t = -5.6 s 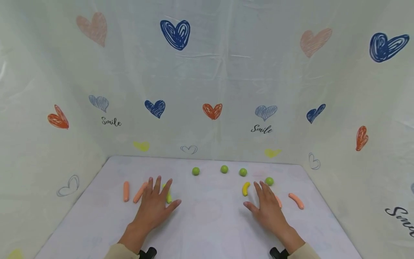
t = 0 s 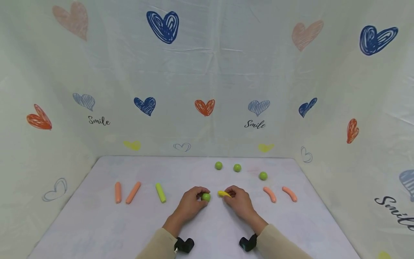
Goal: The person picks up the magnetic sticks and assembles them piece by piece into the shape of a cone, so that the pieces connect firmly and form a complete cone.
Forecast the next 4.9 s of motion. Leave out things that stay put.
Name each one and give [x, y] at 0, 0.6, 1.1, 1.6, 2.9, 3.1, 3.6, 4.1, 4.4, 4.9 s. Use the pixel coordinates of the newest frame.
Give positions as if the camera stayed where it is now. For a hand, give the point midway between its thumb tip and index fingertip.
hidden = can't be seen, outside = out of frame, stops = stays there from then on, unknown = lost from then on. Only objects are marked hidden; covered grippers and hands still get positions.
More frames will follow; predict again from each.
green magnetic ball: [206, 197] [207, 197] [207, 197] [207, 195] [212, 203] stops
yellow curved magnetic stick: [224, 194] [219, 198] [218, 198] [214, 206] [201, 205] stops
pink curved magnetic stick: [270, 194] [270, 194] [270, 194] [270, 194] [270, 194] [270, 194] [270, 194] [264, 195] [258, 196] [258, 194]
left hand: [206, 200] [207, 200] [207, 200] [205, 198] [205, 208] stops
right hand: [223, 197] [217, 201] [216, 202] [212, 208] [227, 206] [238, 201] [271, 188] [266, 193] [259, 195] [255, 196]

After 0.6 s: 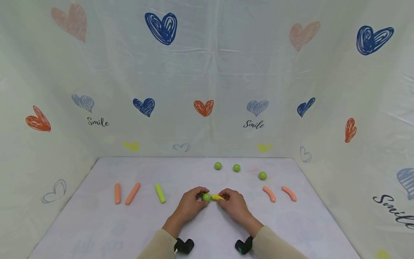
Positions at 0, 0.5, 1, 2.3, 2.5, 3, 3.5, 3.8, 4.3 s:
green magnetic ball: [206, 197] [207, 197] [206, 196] [211, 204] stops
yellow curved magnetic stick: [218, 198] [217, 198] [214, 206] [201, 205] stops
pink curved magnetic stick: [270, 194] [270, 194] [270, 194] [270, 194] [270, 194] [270, 194] [263, 195] [258, 195] [258, 194]
left hand: [206, 200] [206, 200] [205, 198] [205, 209] stops
right hand: [216, 201] [215, 202] [212, 208] [227, 206] [237, 200] [270, 187] [265, 193] [258, 195] [254, 196]

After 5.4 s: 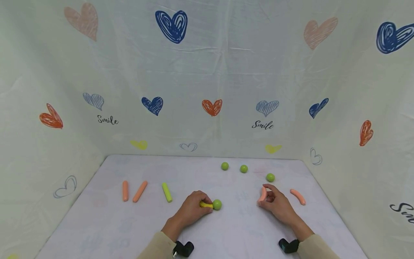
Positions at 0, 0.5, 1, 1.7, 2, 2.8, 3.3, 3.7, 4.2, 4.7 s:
green magnetic ball: [217, 204] [217, 204] [217, 205] [218, 206] [219, 205] [221, 205] [225, 205] [233, 206] stops
yellow curved magnetic stick: [206, 205] [206, 205] [206, 205] [207, 208] [208, 208] [214, 216] [218, 218] [227, 220] stops
pink curved magnetic stick: [263, 195] [239, 194] [227, 196] [226, 196] [225, 195] [221, 193] [221, 193] [228, 193] stops
left hand: [210, 210] [210, 210] [211, 210] [212, 212] [212, 212] [211, 213] [209, 207] [209, 196] [212, 175] [220, 166]
right hand: [260, 196] [235, 197] [224, 197] [223, 197] [223, 198] [218, 206] [221, 206] [228, 207] stops

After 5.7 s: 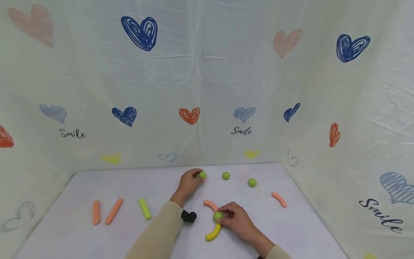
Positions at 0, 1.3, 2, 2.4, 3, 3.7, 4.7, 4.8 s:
green magnetic ball: [217, 217] [217, 216] [218, 216] [218, 216] [217, 216] [211, 223] stops
yellow curved magnetic stick: [214, 233] [214, 233] [215, 233] [215, 232] [214, 232] [202, 236] hidden hidden
green magnetic ball: [202, 176] [196, 200] [200, 201] [199, 202] [200, 201] stops
left hand: [201, 176] [194, 202] [197, 204] [200, 203] [199, 204] [200, 204] [208, 229] [209, 230]

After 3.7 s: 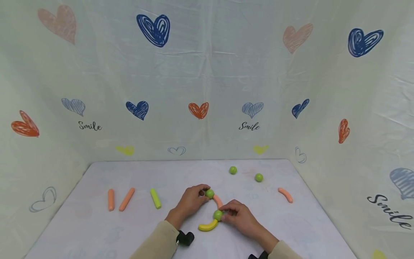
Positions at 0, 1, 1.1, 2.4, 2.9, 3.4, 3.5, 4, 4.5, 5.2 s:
green magnetic ball: [218, 215] [216, 216] [216, 216] [200, 214] hidden hidden hidden hidden hidden hidden
yellow curved magnetic stick: [209, 227] hidden hidden [187, 197] [190, 195] stops
pink curved magnetic stick: [218, 201] [218, 204] [218, 204] [209, 217] stops
green magnetic ball: [210, 194] [210, 194] [210, 194] [218, 206] [218, 211] [217, 214] stops
left hand: [207, 196] [215, 220] [216, 221] [200, 219] [204, 217] [210, 222] stops
right hand: [218, 216] [219, 209] [220, 209] [217, 206] [216, 213] [216, 216] [216, 217] [218, 214] [238, 197] [281, 186]

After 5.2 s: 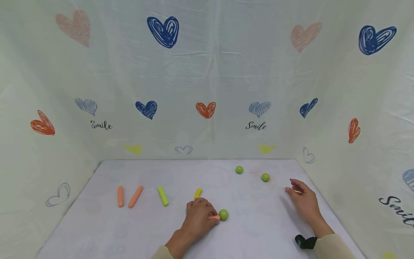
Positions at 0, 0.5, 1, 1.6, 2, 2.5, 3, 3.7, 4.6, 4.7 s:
pink curved magnetic stick: [289, 193] [286, 192] [284, 192] [284, 193] [284, 193] [287, 191] [277, 192] [252, 198] [233, 204] [232, 204]
right hand: [288, 186] [288, 190] [283, 192] [282, 195] [282, 195] [284, 193] [274, 195] [249, 201] [229, 206] [229, 206]

